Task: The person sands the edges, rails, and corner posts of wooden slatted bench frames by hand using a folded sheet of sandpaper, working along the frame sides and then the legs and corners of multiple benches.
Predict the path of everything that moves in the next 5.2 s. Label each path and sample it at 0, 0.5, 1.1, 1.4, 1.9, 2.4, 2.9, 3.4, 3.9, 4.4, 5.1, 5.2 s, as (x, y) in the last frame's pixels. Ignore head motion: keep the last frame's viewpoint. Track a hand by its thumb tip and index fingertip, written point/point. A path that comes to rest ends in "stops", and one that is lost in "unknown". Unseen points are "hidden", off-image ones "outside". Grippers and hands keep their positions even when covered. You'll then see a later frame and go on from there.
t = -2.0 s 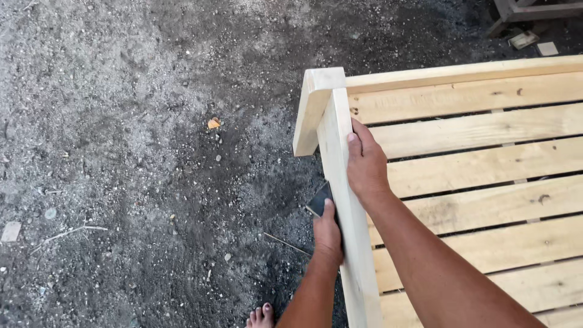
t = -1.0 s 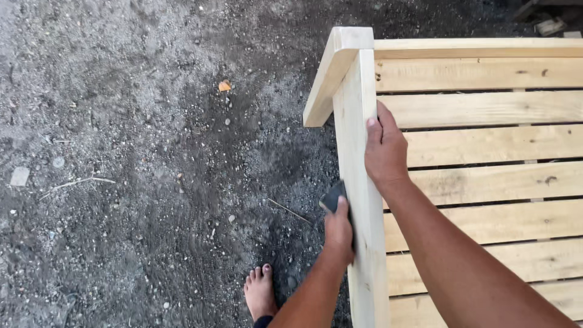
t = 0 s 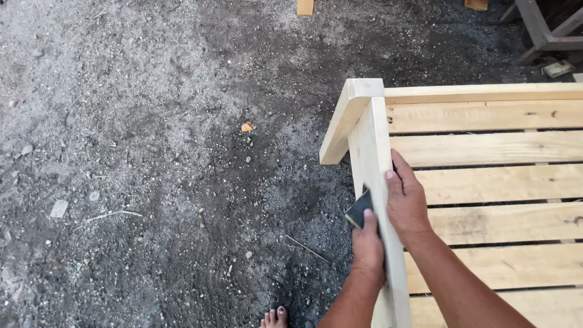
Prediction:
folded dark sandpaper sheet: (359, 209) (363, 152) (359, 177) (350, 175) (361, 153) (371, 117) (373, 123) (351, 138) (347, 147) (348, 153) (356, 160) (354, 153)
left hand: (358, 227)/(369, 228) (372, 165)/(378, 172) (366, 172)/(366, 167) (359, 177)/(363, 175) (372, 158)/(379, 152) (376, 134)/(378, 107) (377, 130)/(382, 113) (362, 143)/(371, 152) (356, 148)/(368, 155) (359, 152)/(373, 155) (364, 157)/(372, 166) (363, 149)/(378, 155)
right hand: (389, 172)/(390, 150) (389, 142)/(389, 125) (380, 142)/(381, 128) (381, 140)/(383, 126) (397, 135)/(390, 117) (402, 107)/(397, 91) (404, 100)/(396, 86) (403, 105)/(394, 91) (399, 106)/(391, 92) (398, 99)/(392, 84) (402, 96)/(390, 81) (400, 94)/(391, 80)

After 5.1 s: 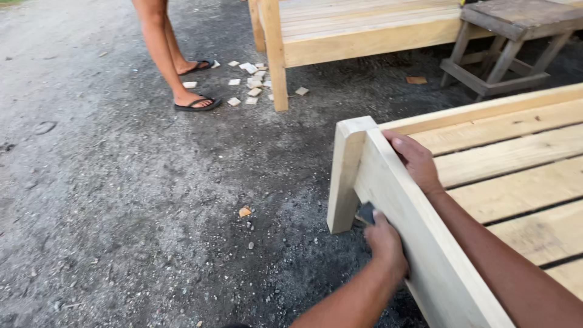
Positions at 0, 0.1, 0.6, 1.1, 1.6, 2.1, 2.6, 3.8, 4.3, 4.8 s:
folded dark sandpaper sheet: (365, 213) (361, 206) (359, 157) (328, 124) (335, 125) (357, 124) (335, 157) (335, 128) (338, 126) (339, 132)
left hand: (373, 206)/(384, 218) (369, 197)/(386, 203) (361, 142)/(380, 143) (387, 108)/(383, 107) (389, 122)/(388, 102) (368, 121)/(357, 100) (337, 140)/(336, 133) (334, 140)/(332, 127) (334, 139)/(331, 127) (344, 131)/(336, 115)
right hand: (389, 131)/(374, 124) (387, 130)/(374, 124) (379, 107)/(378, 106) (394, 95)/(390, 95) (406, 99)/(395, 99) (394, 101)/(382, 105) (382, 102)/(370, 111) (371, 101)/(359, 113) (368, 94)/(355, 108) (366, 91)/(353, 106)

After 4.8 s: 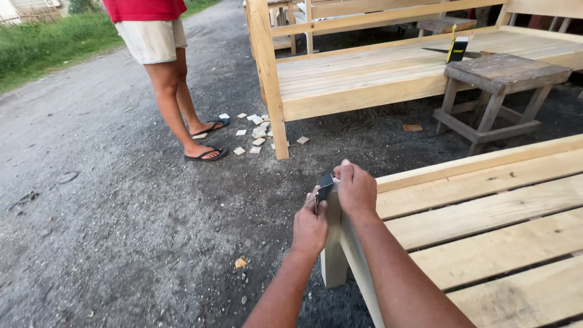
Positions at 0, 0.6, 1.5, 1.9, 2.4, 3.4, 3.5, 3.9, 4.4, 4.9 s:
folded dark sandpaper sheet: (322, 190) (318, 214) (323, 213) (325, 245) (323, 240) (326, 268) (328, 252) (326, 268) (332, 246) (330, 251)
left hand: (326, 189)/(320, 174) (321, 207)/(335, 207) (324, 202)/(334, 201) (321, 228)/(329, 233) (321, 227)/(338, 231) (324, 253)/(341, 258) (329, 245)/(344, 249) (326, 258)/(341, 264) (333, 245)/(342, 251) (328, 238)/(341, 240)
right hand: (344, 153)/(335, 165) (339, 180)/(338, 177) (345, 185)/(339, 180) (346, 187)/(340, 181) (336, 188)/(334, 182) (329, 190)/(327, 179) (325, 189)/(326, 181) (324, 187)/(323, 183) stops

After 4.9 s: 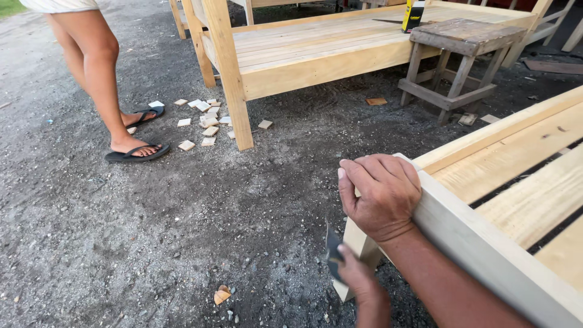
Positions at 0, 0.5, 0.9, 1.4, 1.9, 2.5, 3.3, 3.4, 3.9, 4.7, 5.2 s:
folded dark sandpaper sheet: (334, 251) (346, 243) (353, 220) (360, 192) (364, 179) (361, 221) (363, 225) (367, 228) (389, 197) (342, 188) (347, 186)
left hand: (332, 236)/(343, 235) (344, 216)/(323, 215) (379, 214)/(347, 188) (386, 209)/(384, 179) (391, 199)/(386, 170) (379, 233)/(376, 209) (385, 235)/(380, 212) (391, 244)/(383, 218) (377, 193)/(357, 157) (369, 203)/(373, 191) (373, 199)/(378, 187)
right hand: (342, 168)/(343, 164) (355, 166)/(343, 149) (370, 154)/(358, 145) (373, 127)/(356, 148) (374, 121)/(354, 147) (383, 118)/(356, 147) (378, 123)/(356, 150) (378, 125)/(355, 151) (378, 116)/(355, 138) (377, 115)/(351, 137) (375, 111)/(350, 136)

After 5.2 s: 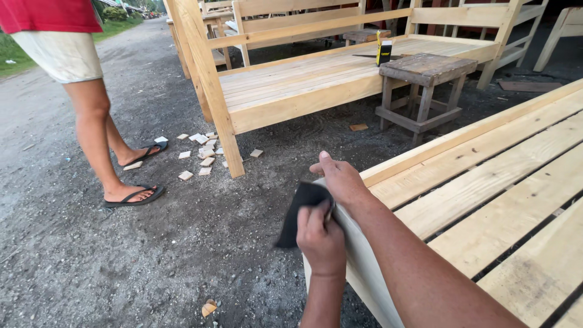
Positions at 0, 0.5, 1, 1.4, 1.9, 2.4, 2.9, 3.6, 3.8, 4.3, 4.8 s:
folded dark sandpaper sheet: (303, 208) (304, 214) (305, 214) (303, 229) (303, 228) (301, 226) (303, 244) (299, 268) (299, 245) (305, 246) (303, 249)
left hand: (326, 218)/(328, 207) (326, 207)/(329, 195) (324, 209)/(327, 196) (324, 221)/(328, 211) (322, 222)/(327, 210) (321, 225)/(326, 212) (323, 239)/(326, 230) (297, 249)/(291, 248) (300, 232)/(286, 225) (309, 226)/(283, 211) (304, 220)/(280, 209)

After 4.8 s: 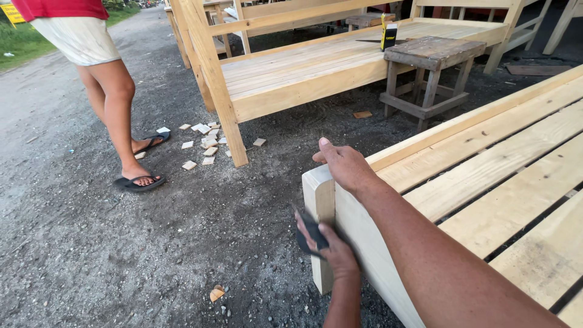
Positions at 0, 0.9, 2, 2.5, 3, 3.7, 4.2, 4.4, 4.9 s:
folded dark sandpaper sheet: (310, 234) (309, 219) (292, 181) (301, 212) (292, 211) (318, 231) (342, 228) (338, 263) (339, 256)
left hand: (311, 205)/(286, 195) (306, 209)/(309, 204) (362, 147)/(357, 136) (323, 174)/(343, 186) (313, 184)/(326, 193) (335, 216)/(351, 223) (350, 228)/(364, 240) (354, 255)/(362, 276) (359, 254)/(367, 271)
right hand: (315, 129)/(309, 153) (305, 168)/(310, 168) (371, 136)/(368, 157) (337, 150)/(339, 156) (314, 149)/(321, 145) (323, 154)/(332, 170) (338, 166)/(349, 173) (344, 172)/(350, 181) (339, 172)/(346, 183)

